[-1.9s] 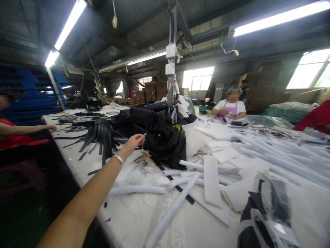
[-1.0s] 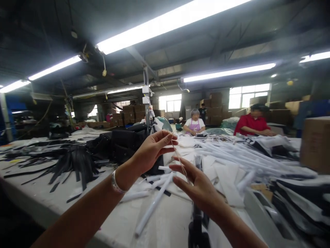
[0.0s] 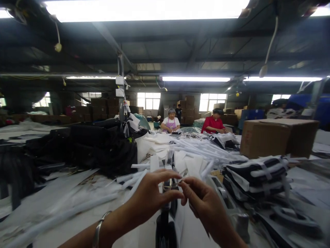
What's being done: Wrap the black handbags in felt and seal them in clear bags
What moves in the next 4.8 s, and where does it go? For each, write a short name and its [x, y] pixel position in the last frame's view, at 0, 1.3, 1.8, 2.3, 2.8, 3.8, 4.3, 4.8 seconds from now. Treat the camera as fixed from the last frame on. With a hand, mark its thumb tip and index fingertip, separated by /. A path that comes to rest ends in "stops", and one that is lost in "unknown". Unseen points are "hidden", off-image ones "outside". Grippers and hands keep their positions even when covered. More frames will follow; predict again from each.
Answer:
brown hang tag with white string: [192, 206] hidden hidden [188, 228] [180, 210] hidden hidden outside
black handbag wrapped in white felt with gold buckle: [166, 223] [166, 223] [166, 223] [166, 223] [166, 223] [166, 223] [165, 236] outside
left hand: [182, 191]/[181, 174] [154, 184]/[155, 186] [168, 192]/[171, 202] [148, 204]/[151, 205] [166, 218]/[167, 205] [162, 219]/[167, 197] unknown
right hand: [180, 183]/[178, 188] [187, 195]/[188, 204] [169, 192]/[170, 200] [182, 207]/[177, 202] [178, 212]/[175, 212] [174, 210]/[164, 210] [167, 237]/[159, 214] [172, 233]/[165, 214]

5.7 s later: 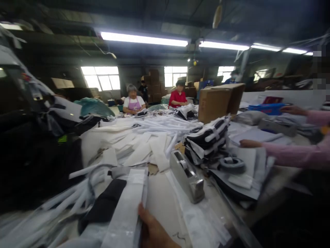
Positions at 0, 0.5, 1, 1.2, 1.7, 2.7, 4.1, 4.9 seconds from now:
black handbag wrapped in white felt with gold buckle: [119, 210] [140, 180] stops
black handbag wrapped in white felt with coiled strap: [241, 174] [241, 174] [241, 174] [241, 174] [233, 176] [237, 188] [243, 174] hidden

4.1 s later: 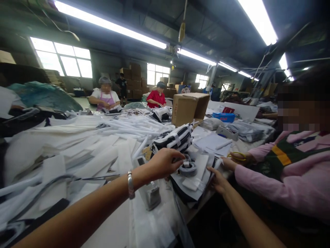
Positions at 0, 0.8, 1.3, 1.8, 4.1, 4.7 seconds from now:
black handbag wrapped in white felt with gold buckle: [28, 222] [28, 222] [28, 222] [28, 222] [201, 179] hidden
black handbag wrapped in white felt with coiled strap: [193, 176] hidden hidden [40, 158] [45, 168] [45, 168]
left hand: [182, 163]/[186, 160] [191, 180]/[189, 154] outside outside unknown

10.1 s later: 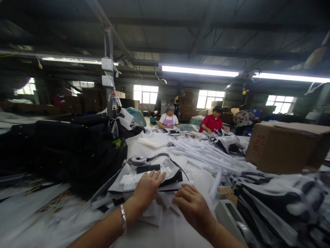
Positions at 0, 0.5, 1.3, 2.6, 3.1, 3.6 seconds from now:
black handbag wrapped in white felt with coiled strap: [146, 179] outside outside outside stops
left hand: [152, 187]/[165, 174] outside outside outside outside outside
right hand: [177, 198]/[174, 205] outside outside outside outside outside

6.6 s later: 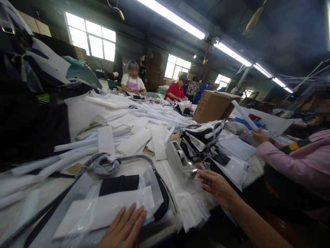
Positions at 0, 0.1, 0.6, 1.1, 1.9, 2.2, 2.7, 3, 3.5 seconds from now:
strip of clear tape: [193, 171] [192, 172] [183, 194] [142, 203] [141, 198] [143, 191] [145, 181] [144, 193] [143, 193]
right hand: [198, 173]/[198, 173] [197, 175]/[197, 175] [182, 193]/[182, 194] [150, 207]/[146, 211] [145, 203]/[145, 193] [143, 201]/[143, 187] [140, 177]/[143, 172] [141, 203]/[139, 181] [148, 208]/[134, 176]

